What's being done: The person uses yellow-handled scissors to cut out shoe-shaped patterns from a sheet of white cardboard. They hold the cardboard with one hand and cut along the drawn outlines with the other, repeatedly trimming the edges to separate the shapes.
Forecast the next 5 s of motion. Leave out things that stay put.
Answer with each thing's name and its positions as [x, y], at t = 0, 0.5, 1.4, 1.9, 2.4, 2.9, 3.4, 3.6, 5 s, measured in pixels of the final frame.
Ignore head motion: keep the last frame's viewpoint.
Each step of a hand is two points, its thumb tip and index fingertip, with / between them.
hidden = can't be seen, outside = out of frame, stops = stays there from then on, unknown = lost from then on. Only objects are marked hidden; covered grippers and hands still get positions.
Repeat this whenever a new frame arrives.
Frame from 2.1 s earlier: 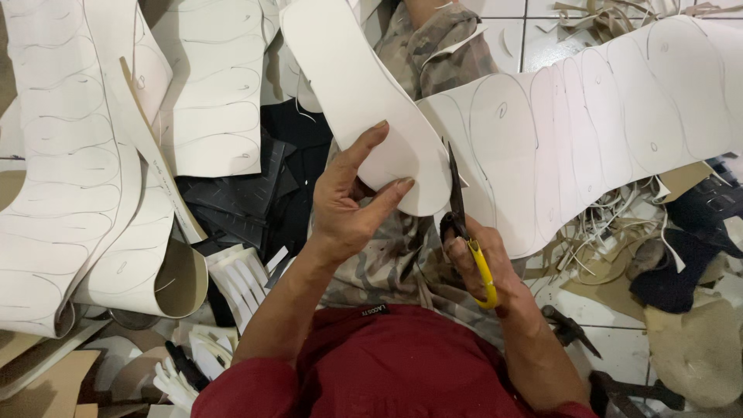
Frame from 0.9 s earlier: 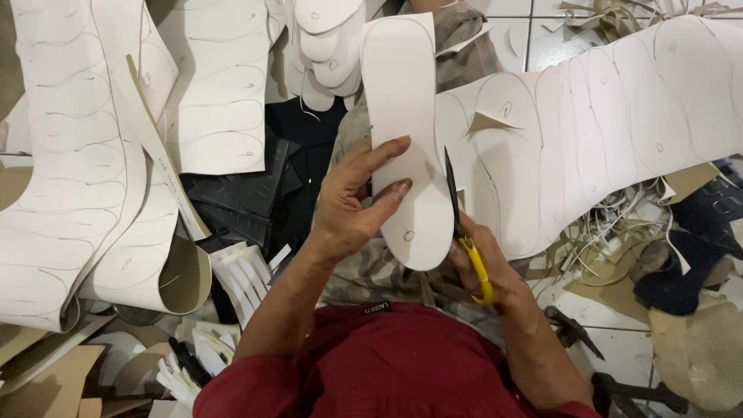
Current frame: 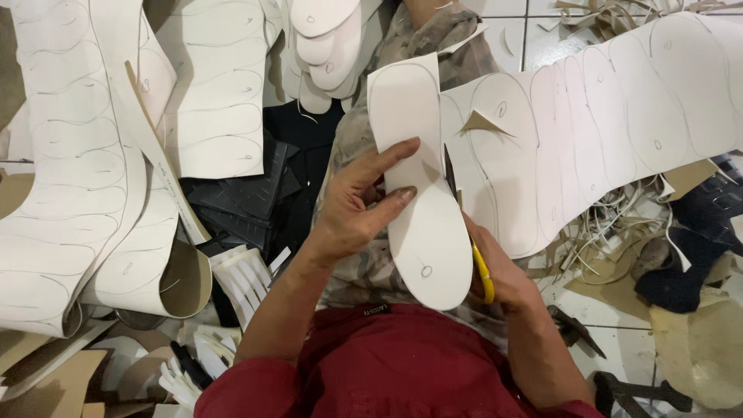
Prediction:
yellow-handled scissors: [464, 232] [473, 243] [462, 221] [457, 218] [465, 216] [464, 217] [465, 224] [466, 227] [484, 207]
white cardboard insole cutout: [418, 183] [423, 191] [435, 226] [421, 214] [420, 222] [403, 222] [381, 229] [374, 231] [335, 140]
left hand: [413, 194]/[413, 142] [417, 195]/[412, 144] [427, 196]/[424, 162] [422, 190]/[418, 155] [429, 202]/[432, 168] [417, 202]/[426, 171] [400, 204]/[421, 172] [394, 206]/[417, 175] [273, 130]/[254, 105]
right hand: [441, 263]/[426, 235] [437, 259]/[434, 238] [426, 234]/[427, 211] [449, 233]/[441, 236] [460, 231]/[446, 233] [460, 235]/[454, 243] [461, 243]/[463, 249] [464, 247]/[471, 253] [478, 226]/[467, 248]

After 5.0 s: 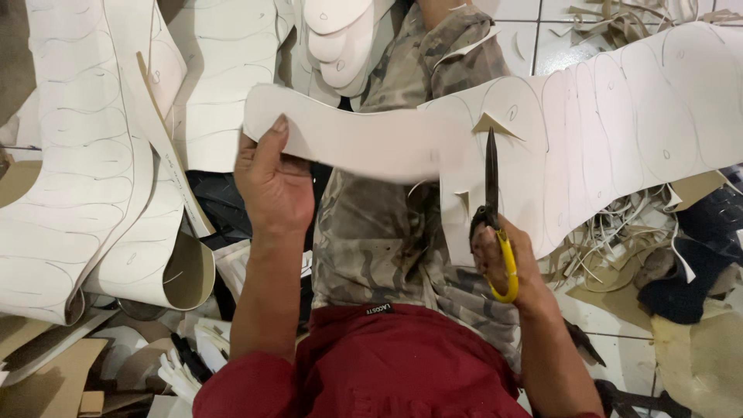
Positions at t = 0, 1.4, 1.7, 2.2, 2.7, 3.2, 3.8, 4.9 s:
yellow-handled scissors: [491, 211] [462, 218] [466, 222] [465, 219] [463, 220] [466, 221] [468, 225] [470, 229]
white cardboard insole cutout: [346, 139] [375, 151] [370, 146] [363, 157] [357, 160] [355, 136] [351, 125] [357, 125]
left hand: [285, 128]/[267, 101] [445, 183]/[428, 149] [442, 182]/[428, 145] [448, 186]/[439, 158] [449, 188]/[439, 162] [436, 185]/[429, 153] [424, 187]/[421, 150] [416, 199]/[420, 161]
right hand: [484, 230]/[473, 252] [444, 238]/[439, 207] [462, 244]/[441, 234] [457, 247]/[447, 223] [452, 243]/[446, 217] [461, 242]/[450, 250] [466, 241]/[461, 251] [463, 258]/[472, 255]

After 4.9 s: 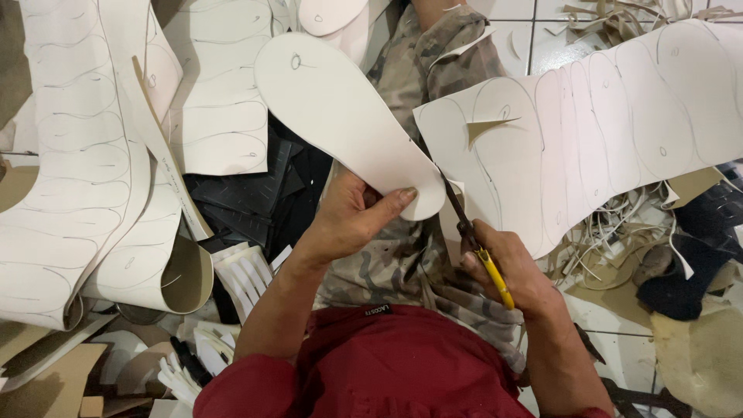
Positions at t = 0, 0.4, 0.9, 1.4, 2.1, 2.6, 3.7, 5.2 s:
yellow-handled scissors: [467, 229] [469, 230] [535, 205] [545, 206] [536, 202] [526, 202] [508, 193] [528, 198]
white cardboard insole cutout: [352, 125] [357, 126] [366, 134] [341, 42] [343, 13] [343, 13] outside [324, 7]
long white cardboard sheet with drawn outlines: [590, 134] [590, 134] [590, 134] [590, 134] [590, 134] [590, 134] [590, 134] [562, 139]
left hand: [412, 199]/[416, 161] [411, 203]/[415, 166] [386, 208]/[385, 166] [338, 112]/[304, 33] [363, 172]/[340, 143] [359, 170]/[336, 141] [372, 49]/[369, 9] [422, 209]/[424, 171]
right hand: [460, 258]/[470, 255] [465, 253]/[475, 257] [525, 218]/[507, 234] [550, 216]/[518, 233] [542, 212]/[503, 231] [533, 210]/[489, 227] [505, 204]/[480, 230] [515, 212]/[492, 223]

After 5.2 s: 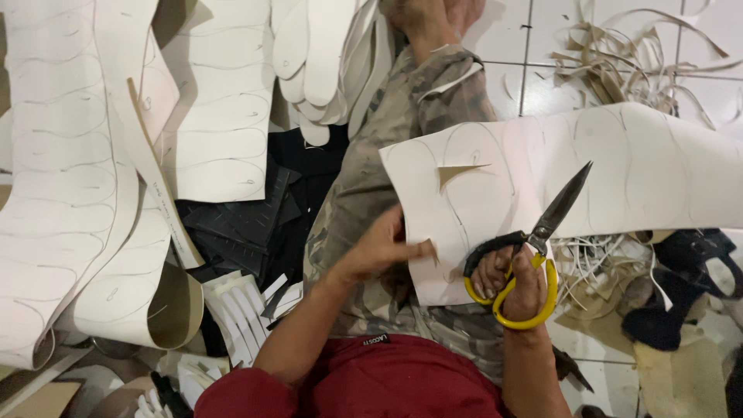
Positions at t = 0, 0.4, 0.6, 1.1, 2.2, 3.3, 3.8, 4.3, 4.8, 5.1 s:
yellow-handled scissors: [534, 243] [649, 291] [612, 306] [494, 336] [483, 315] [465, 297] [468, 278] [459, 271] [454, 267] [455, 263]
long white cardboard sheet with drawn outlines: [557, 180] [602, 175] [626, 165] [561, 159] [565, 162] [566, 165] [567, 166] [561, 166] [554, 168] [555, 168]
left hand: [430, 250]/[431, 211] [551, 177]/[540, 149] [545, 175]/[547, 125] [439, 203]/[426, 152] [400, 248]/[404, 216] [435, 234]/[428, 183] [432, 239]/[427, 189] [418, 223]/[412, 167] [405, 215]/[403, 169] [400, 209]/[387, 155]
right hand: [521, 256]/[498, 265] [610, 280]/[592, 287] [573, 296]/[554, 319] [491, 354]/[474, 356] [478, 323]/[472, 348] [466, 310]/[462, 333] [474, 288]/[471, 321] [469, 290]/[446, 318] [451, 280]/[462, 304] [444, 278]/[442, 288]

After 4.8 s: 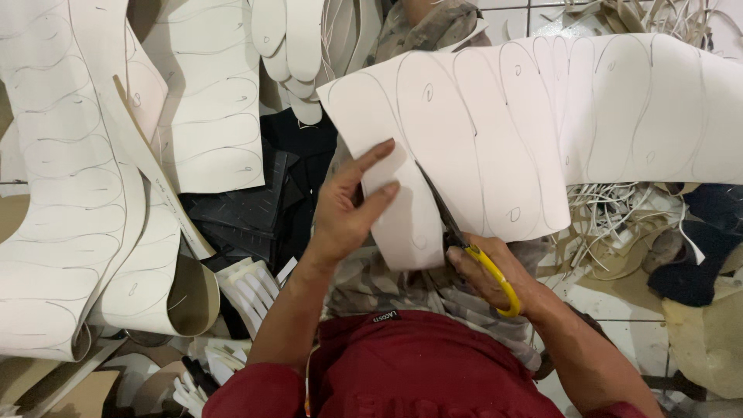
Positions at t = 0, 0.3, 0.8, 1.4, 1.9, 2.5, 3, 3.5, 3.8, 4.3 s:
yellow-handled scissors: [456, 237] [454, 233] [447, 233] [431, 199] [432, 215] [438, 250] [448, 242] [441, 243] [444, 238] [443, 237]
long white cardboard sheet with drawn outlines: [551, 118] [552, 118] [551, 121] [567, 125] stops
white cardboard insole cutout: hidden hidden hidden [402, 217] [355, 191] [347, 137] [357, 138] [364, 145] stops
left hand: [394, 188]/[386, 139] [387, 182]/[368, 124] [388, 190]/[369, 137] [400, 219]/[391, 168] [371, 214]/[349, 167] [381, 205]/[367, 161] [395, 208]/[381, 162] [385, 197]/[370, 151] [394, 203]/[380, 157] [391, 206]/[374, 157]
right hand: [453, 251]/[466, 274] [443, 250]/[442, 261] [443, 245]/[443, 258] [430, 232]/[418, 235] [417, 254]/[408, 251] [430, 266]/[409, 246] [446, 250]/[433, 251] [431, 256]/[416, 243] [431, 249]/[424, 237] [438, 248]/[436, 254]

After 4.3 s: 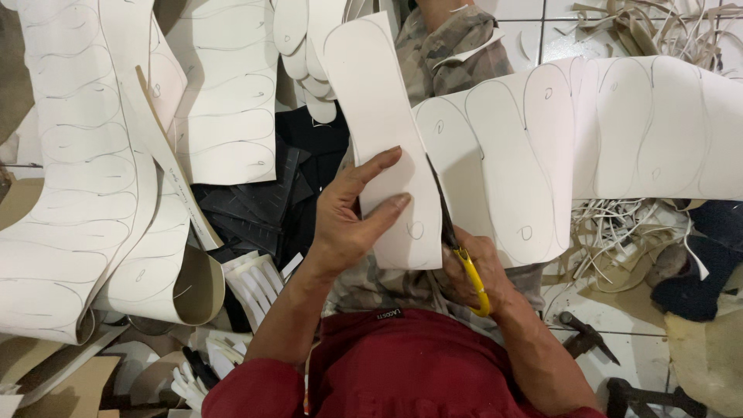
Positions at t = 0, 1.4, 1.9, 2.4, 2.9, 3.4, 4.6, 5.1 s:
yellow-handled scissors: [452, 238] [461, 232] [462, 243] [463, 228] [460, 221] [461, 217] [477, 228] [495, 216]
white cardboard insole cutout: [387, 142] [416, 203] [416, 204] [429, 228] [425, 236] [420, 233] [390, 243] [378, 220]
left hand: [406, 201]/[392, 153] [414, 196]/[407, 139] [414, 198]/[403, 141] [433, 223]/[427, 161] [433, 215]/[429, 167] [427, 217]/[428, 168] [410, 225]/[427, 186] [384, 189]/[377, 137]
right hand: [446, 248]/[443, 255] [438, 267]/[428, 221] [429, 259]/[431, 237] [432, 251]/[433, 237] [448, 244]/[441, 227] [455, 234]/[444, 234] [475, 250]/[485, 252] [488, 238]/[497, 245]

